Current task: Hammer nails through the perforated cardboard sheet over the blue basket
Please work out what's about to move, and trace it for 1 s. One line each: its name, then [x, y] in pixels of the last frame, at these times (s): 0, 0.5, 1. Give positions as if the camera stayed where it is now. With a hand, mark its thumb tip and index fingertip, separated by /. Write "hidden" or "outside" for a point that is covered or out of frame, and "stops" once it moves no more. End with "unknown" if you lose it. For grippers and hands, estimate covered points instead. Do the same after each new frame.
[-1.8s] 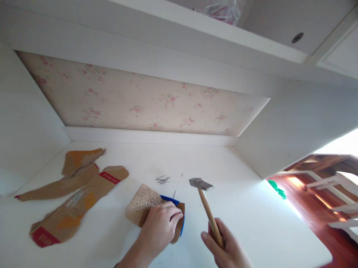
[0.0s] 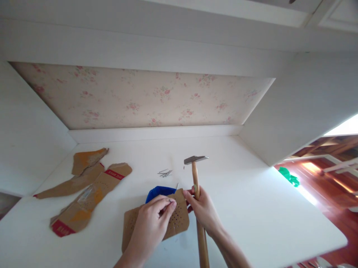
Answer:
thin steel nail: [169, 201] [169, 193] [172, 193]
left hand: [175, 201]/[177, 208] [176, 192]/[178, 198] [177, 194]/[179, 200]
right hand: [184, 190]/[189, 194] [183, 205]/[191, 203] [183, 202]/[190, 202]

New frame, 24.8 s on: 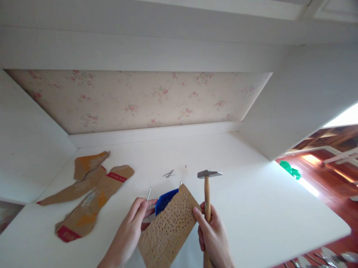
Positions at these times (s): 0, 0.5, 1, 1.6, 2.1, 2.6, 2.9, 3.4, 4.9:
wooden-handled hammer: [208, 201] [206, 201] [205, 203] [213, 204] [221, 206] [220, 207] [220, 207] [216, 206] [210, 204]
perforated cardboard sheet: [169, 227] [169, 226] [178, 228] [178, 232] [178, 232] [178, 232] [178, 232] [179, 233] [173, 232]
blue plastic basket: [164, 202] [165, 200] [173, 194] [173, 194] hidden hidden hidden hidden hidden
thin steel nail: [149, 194] [152, 195] [163, 196] [178, 197] [185, 195] hidden hidden hidden hidden
left hand: [147, 200]/[153, 206] [150, 203]/[155, 204] [179, 203]/[182, 211] [178, 203]/[180, 202] [185, 197]/[190, 194] [189, 200]/[193, 201] [189, 199]/[194, 200] [189, 199]/[194, 196] [190, 196]/[198, 194]
right hand: [195, 204]/[199, 211] [193, 206]/[200, 210] [192, 206]/[199, 210] [203, 207]/[204, 211] [212, 209]/[212, 214] [211, 211]/[211, 215] [210, 211]/[211, 215] [205, 212]/[208, 215] [201, 212]/[203, 214]

